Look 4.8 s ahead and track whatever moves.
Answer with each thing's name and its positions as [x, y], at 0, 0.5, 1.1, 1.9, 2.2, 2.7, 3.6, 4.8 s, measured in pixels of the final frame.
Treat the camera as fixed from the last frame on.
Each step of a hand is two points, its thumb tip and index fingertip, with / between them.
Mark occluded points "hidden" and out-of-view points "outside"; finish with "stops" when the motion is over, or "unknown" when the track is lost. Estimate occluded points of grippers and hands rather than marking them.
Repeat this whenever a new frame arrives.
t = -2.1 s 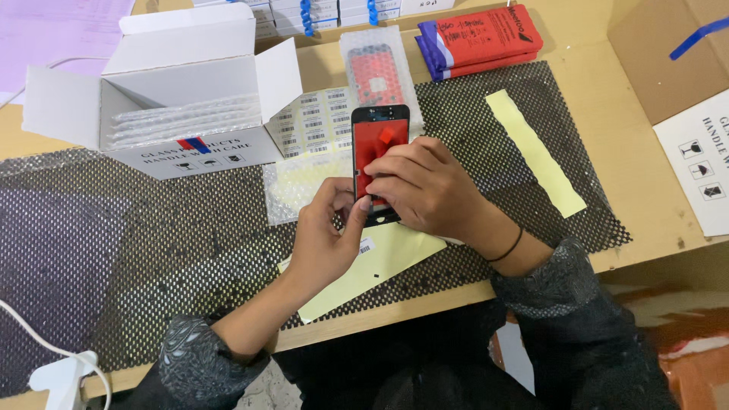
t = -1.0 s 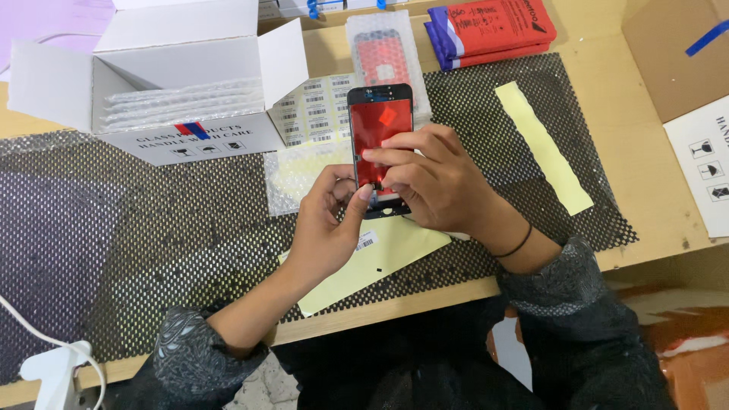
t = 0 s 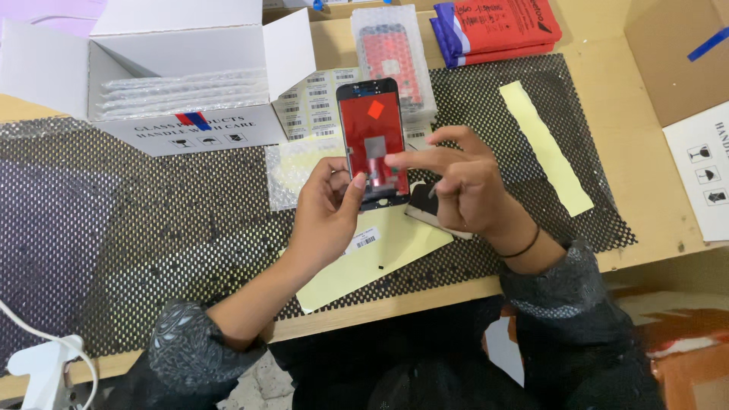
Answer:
phone screen with red backing: [374, 143] [401, 158] [406, 155] [407, 153] [408, 159] [405, 161] [406, 153] [393, 158]
left hand: [363, 178]/[364, 169] [376, 192]/[377, 184] [382, 189]/[389, 177] [379, 189]/[385, 177] [380, 194]/[388, 183] [382, 197]/[389, 186] [381, 190]/[386, 174] [377, 184]/[375, 184]
right hand: [429, 182]/[433, 194] [399, 203]/[403, 204] [401, 195]/[404, 194] [403, 201]/[405, 202] [399, 200]/[404, 199] [395, 203]/[398, 195] [389, 198]/[401, 129] [386, 209]/[379, 162]

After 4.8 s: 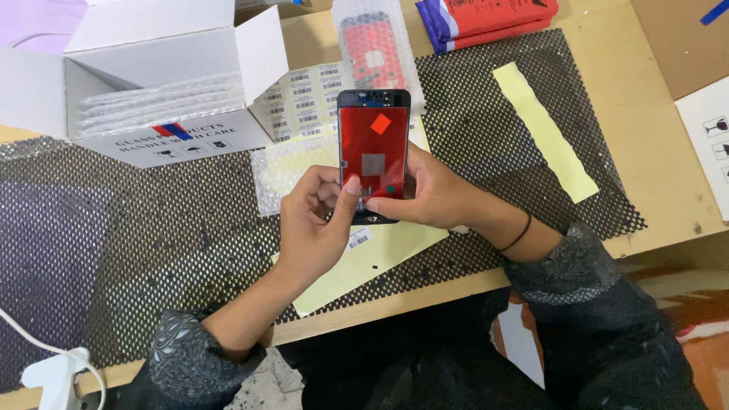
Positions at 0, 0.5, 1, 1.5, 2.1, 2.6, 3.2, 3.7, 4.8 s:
phone screen with red backing: [372, 155] [340, 142] [332, 143] [328, 140] [335, 142] [334, 143] [336, 145] stops
small green sticker tab: [390, 189] [378, 170] hidden hidden hidden hidden hidden hidden hidden
left hand: [356, 184]/[356, 184] [365, 194]/[335, 161] [340, 185]/[318, 150] [341, 185]/[316, 151] [339, 183]/[318, 150] [339, 185]/[316, 153] [342, 190]/[318, 155] [341, 190]/[324, 158] [346, 192]/[326, 160]
right hand: [370, 208]/[360, 159] [380, 183]/[368, 123] [363, 178]/[360, 170] [362, 175]/[356, 167] [364, 180]/[365, 177] [360, 180]/[365, 183] [360, 180]/[366, 182] [363, 176]/[371, 180] [372, 175]/[380, 187]

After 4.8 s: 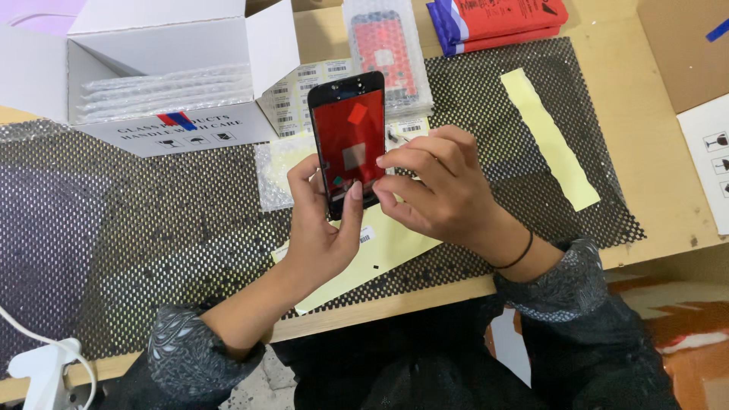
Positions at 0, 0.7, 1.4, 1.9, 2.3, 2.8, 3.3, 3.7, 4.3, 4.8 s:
phone screen with red backing: [351, 143] [340, 143] [332, 134] [318, 132] [313, 132] [326, 135] [336, 132] [337, 134] [358, 138] [367, 150]
small green sticker tab: hidden hidden [387, 216] [382, 230] [374, 234] [376, 240] [377, 243] [376, 245] hidden hidden
left hand: [353, 191]/[335, 157] [352, 190]/[322, 152] [343, 193]/[312, 146] [355, 199]/[300, 152] [354, 204]/[295, 161] [360, 207]/[304, 160] [359, 202]/[303, 144] [358, 203]/[305, 146] [369, 205]/[330, 148] [378, 217]/[342, 151]
right hand: [381, 175]/[388, 187] [372, 187]/[384, 190] [382, 220]/[392, 220] [388, 241]/[387, 232] [382, 247]/[368, 245] [386, 266]/[375, 256] [387, 263]/[378, 257] [390, 267]/[380, 263] [394, 209]/[392, 204] [384, 190]/[379, 197]

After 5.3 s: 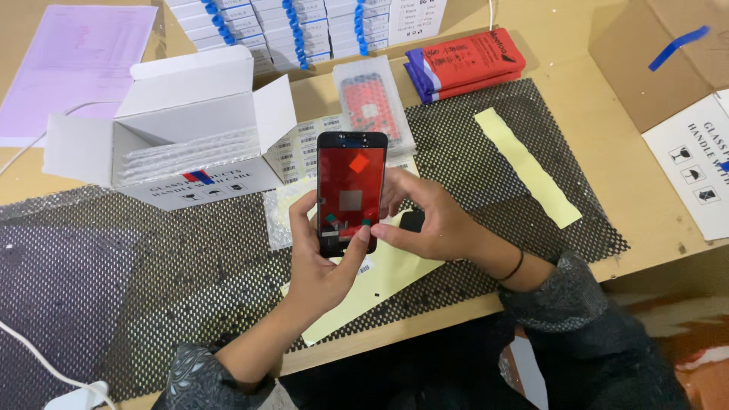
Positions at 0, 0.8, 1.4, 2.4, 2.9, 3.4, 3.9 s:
phone screen with red backing: [350, 192] [391, 221] [393, 215] [332, 176] [338, 180] stops
clear protective film: hidden [391, 221] [393, 215] [409, 219] stops
left hand: [364, 238]/[329, 193] [362, 243]/[392, 213] [398, 271]/[396, 229] [368, 243]/[310, 175] [369, 246]/[310, 172] [371, 246]/[316, 175] [370, 244]/[317, 177]
right hand: [372, 230]/[364, 181] [411, 196]/[424, 163] [404, 162]/[409, 162] [462, 180]/[462, 176] [464, 174]/[462, 174] [456, 181]/[457, 182] [454, 185]/[453, 184]

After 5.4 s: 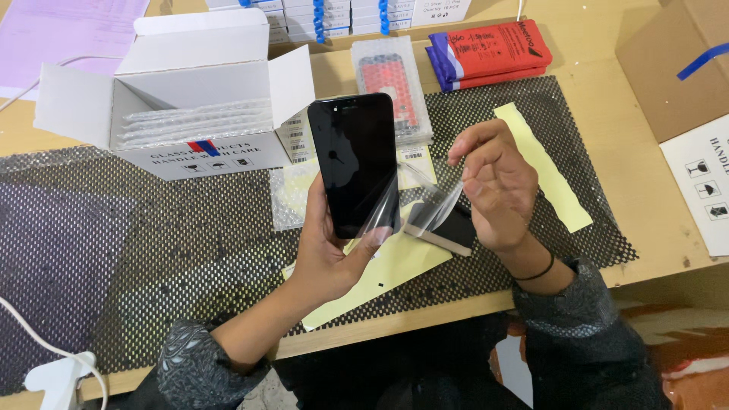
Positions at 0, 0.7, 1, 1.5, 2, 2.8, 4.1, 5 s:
phone screen with red backing: [357, 164] [347, 158] [341, 156] [376, 159] [390, 181] [357, 198] [396, 196] [384, 211]
clear protective film: [428, 214] [429, 212] [427, 208] [406, 177] [407, 179] [361, 197] [394, 185] [385, 194]
left hand: [379, 231]/[332, 157] [381, 226]/[326, 151] [373, 224]/[317, 150] [379, 220]/[354, 175] [360, 216]/[355, 164] [288, 173]/[317, 150] [330, 195]/[353, 173] [327, 182]/[353, 168]
right hand: [469, 184]/[469, 183] [469, 183]/[469, 183] [478, 176]/[476, 177] [460, 146]/[463, 149] [463, 134]/[458, 140] [433, 202]/[432, 200] [460, 142]/[451, 148] [448, 166]/[442, 170]

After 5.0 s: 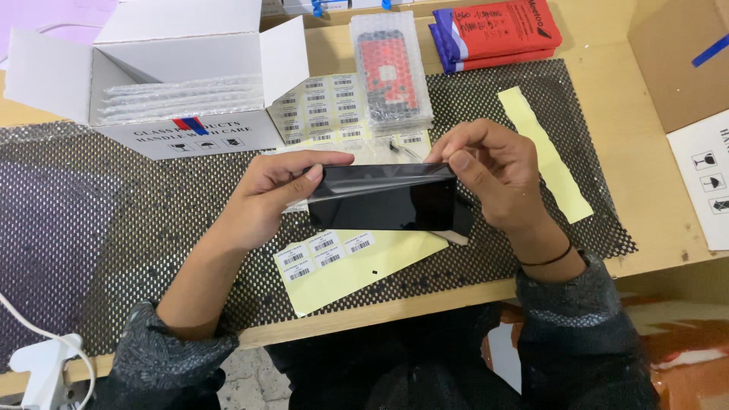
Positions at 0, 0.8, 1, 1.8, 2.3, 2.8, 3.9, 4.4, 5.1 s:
phone screen with red backing: [382, 197] [374, 156] [366, 145] [397, 156] [378, 191] [360, 218] [355, 228] stops
clear protective film: [383, 179] [382, 170] [369, 145] [397, 156] [378, 191] [360, 218] [355, 228] [356, 230] [349, 224]
black squeegee with felt edge: [458, 223] [458, 223] [458, 223] [458, 223] [458, 223] [458, 223] [320, 284] [305, 291] [287, 284]
left hand: [321, 165]/[350, 151] [314, 159]/[332, 142] [312, 148]/[331, 128] [364, 212]/[366, 186] [360, 180]/[375, 214] [340, 168]/[335, 169] [342, 178]/[342, 177] [340, 181]/[334, 178] [342, 178]/[336, 176]
right hand: [450, 150]/[444, 155] [449, 147]/[450, 149] [472, 127]/[470, 128] [449, 129]/[434, 106] [420, 157]/[404, 125] [395, 187]/[380, 167] [372, 287]/[364, 289] [373, 288]/[349, 276] [365, 275]/[344, 268]

